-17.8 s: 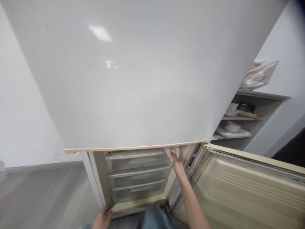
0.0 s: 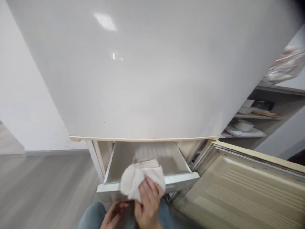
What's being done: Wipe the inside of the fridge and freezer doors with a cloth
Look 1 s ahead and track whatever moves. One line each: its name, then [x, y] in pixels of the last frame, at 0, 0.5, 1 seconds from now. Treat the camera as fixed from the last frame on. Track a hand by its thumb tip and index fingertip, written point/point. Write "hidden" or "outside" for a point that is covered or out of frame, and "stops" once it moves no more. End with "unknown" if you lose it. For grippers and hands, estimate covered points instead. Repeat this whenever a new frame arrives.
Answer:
white cleaning cloth: [142, 179] [100, 204] [177, 191]
left hand: [122, 209]/[124, 205] [119, 203]/[116, 198] [120, 196]/[125, 200]
right hand: [140, 198]/[136, 184] [97, 221]/[97, 215] [177, 205]/[171, 191]

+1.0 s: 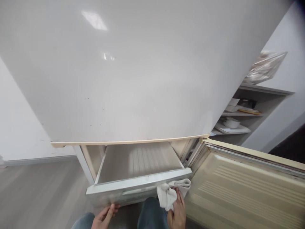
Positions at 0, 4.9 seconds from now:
translucent plastic freezer drawer: [139, 175] [139, 154]
left hand: [113, 203]/[119, 207] [122, 190]/[124, 188]

